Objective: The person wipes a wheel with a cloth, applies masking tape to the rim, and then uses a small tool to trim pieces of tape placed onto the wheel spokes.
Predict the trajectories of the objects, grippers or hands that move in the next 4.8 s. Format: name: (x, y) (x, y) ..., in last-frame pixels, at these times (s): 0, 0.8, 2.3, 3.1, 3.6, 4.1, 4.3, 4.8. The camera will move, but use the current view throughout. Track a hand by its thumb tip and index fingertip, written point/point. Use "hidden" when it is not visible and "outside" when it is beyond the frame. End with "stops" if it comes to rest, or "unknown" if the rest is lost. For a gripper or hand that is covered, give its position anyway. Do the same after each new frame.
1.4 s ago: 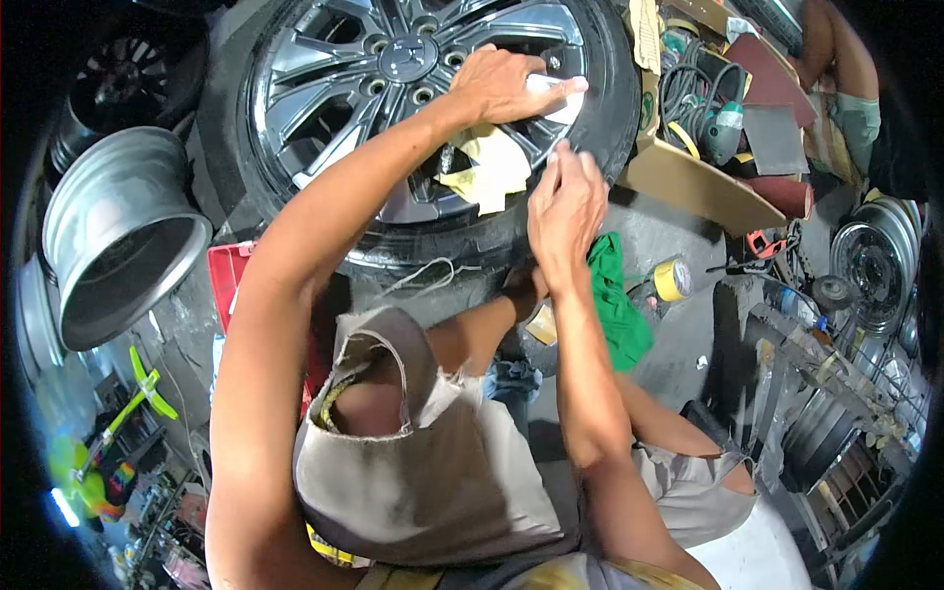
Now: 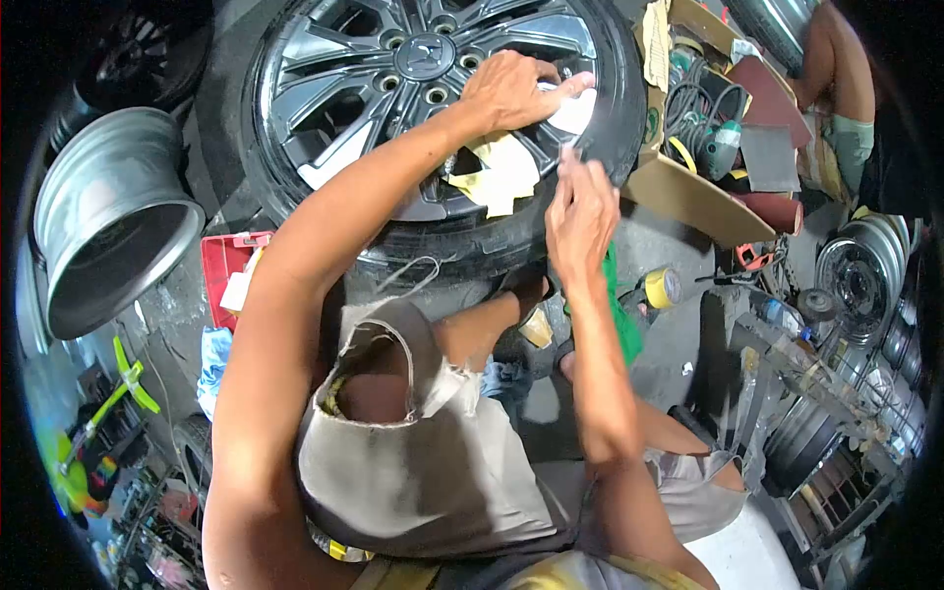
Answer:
small dark sandpaper piece: hidden (566, 161) (585, 137) (574, 156) (569, 149) (576, 155) (564, 150) (615, 145)
left hand: (590, 87)/(551, 86) (589, 86)/(550, 82) (572, 137)/(566, 124) (547, 160)/(567, 142) (542, 157)/(557, 140) (556, 160)/(571, 142) (543, 157)/(556, 142) (586, 147)/(601, 128)
right hand: (568, 169)/(568, 149) (566, 167)/(575, 153) (593, 154)/(597, 135) (585, 162)/(591, 157) (583, 160)/(588, 157) (588, 164)/(594, 160) (581, 161)/(589, 157) (612, 157)/(618, 140)

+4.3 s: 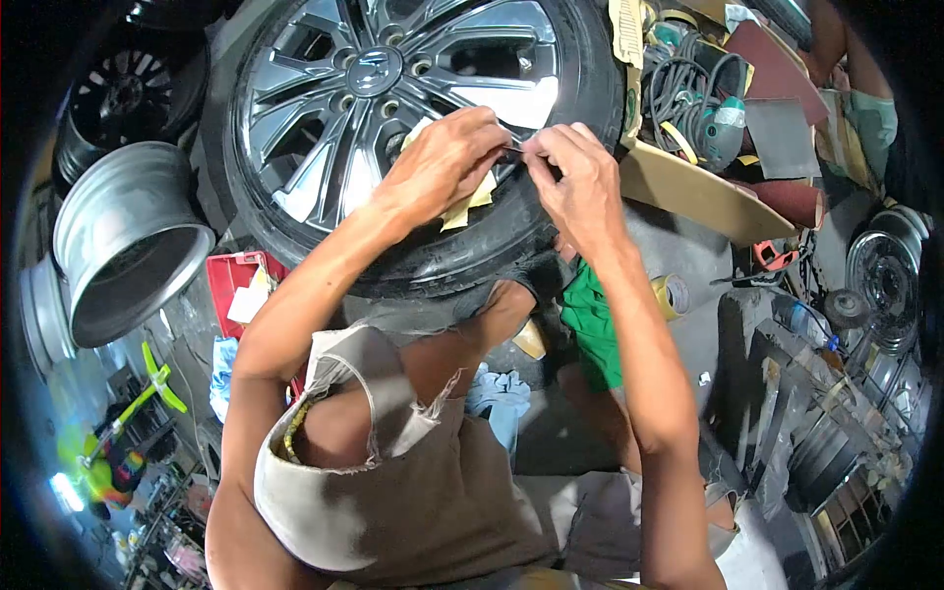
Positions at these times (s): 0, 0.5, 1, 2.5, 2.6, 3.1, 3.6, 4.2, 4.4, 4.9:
small dark sandpaper piece: (515, 149) (560, 136) (504, 144) (499, 138) (509, 147) (507, 139) (502, 133) (501, 140) (499, 136) (508, 146)
left hand: (494, 159)/(506, 141) (527, 143)/(540, 119) (442, 103)/(436, 100) (434, 94)/(432, 101) (431, 95)/(430, 101) (437, 97)/(435, 103) stops
right hand: (536, 159)/(542, 154) (560, 151)/(564, 129) (529, 159)/(527, 146) (524, 151)/(521, 139) (535, 163)/(533, 150) (531, 158)/(531, 145) (532, 153)/(529, 142) (524, 156)/(520, 141) (530, 157)/(525, 145) (533, 162)/(529, 149)

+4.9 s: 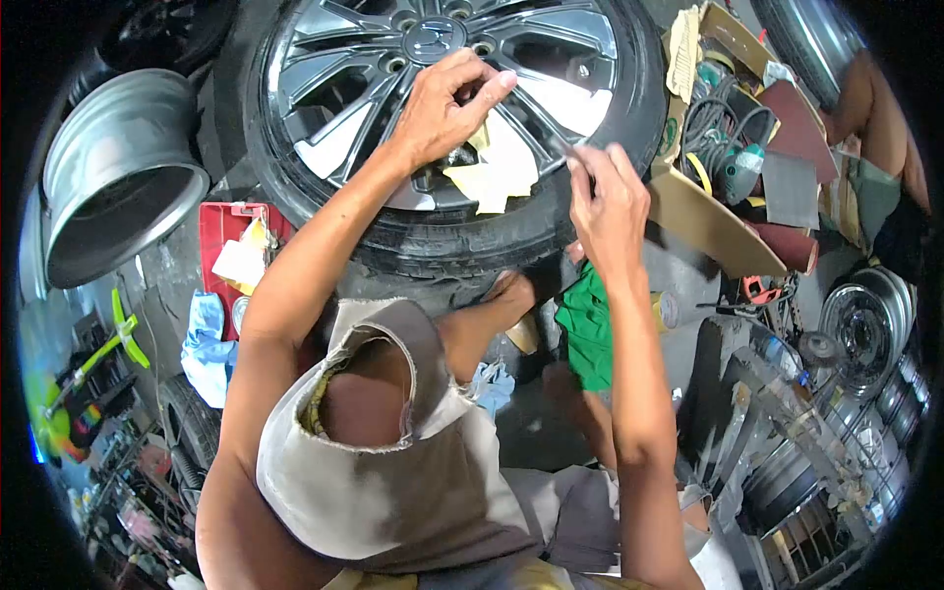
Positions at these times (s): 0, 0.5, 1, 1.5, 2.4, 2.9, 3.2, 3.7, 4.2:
small dark sandpaper piece: (561, 146) (558, 151) (654, 229) hidden hidden hidden hidden hidden hidden
small yellow can: (662, 310) (662, 310) (662, 310) (662, 310) (650, 324) (641, 323) (634, 322) (623, 320) (638, 286)
left hand: (508, 86)/(497, 88) (506, 83)/(495, 86) (489, 109)/(485, 111) (575, 175)/(591, 131) (314, 557)/(319, 495) (216, 256)/(217, 251) (245, 259)/(245, 244) (274, 233)/(269, 234) (256, 252)/(254, 259)
right hand: (581, 167)/(581, 153) (577, 172)/(578, 162) (661, 242)/(667, 241) (639, 276)/(652, 257) (659, 314)/(670, 303) (623, 309)/(628, 299) (619, 313)/(625, 303) (628, 306)/(632, 300) (607, 343)/(621, 330)

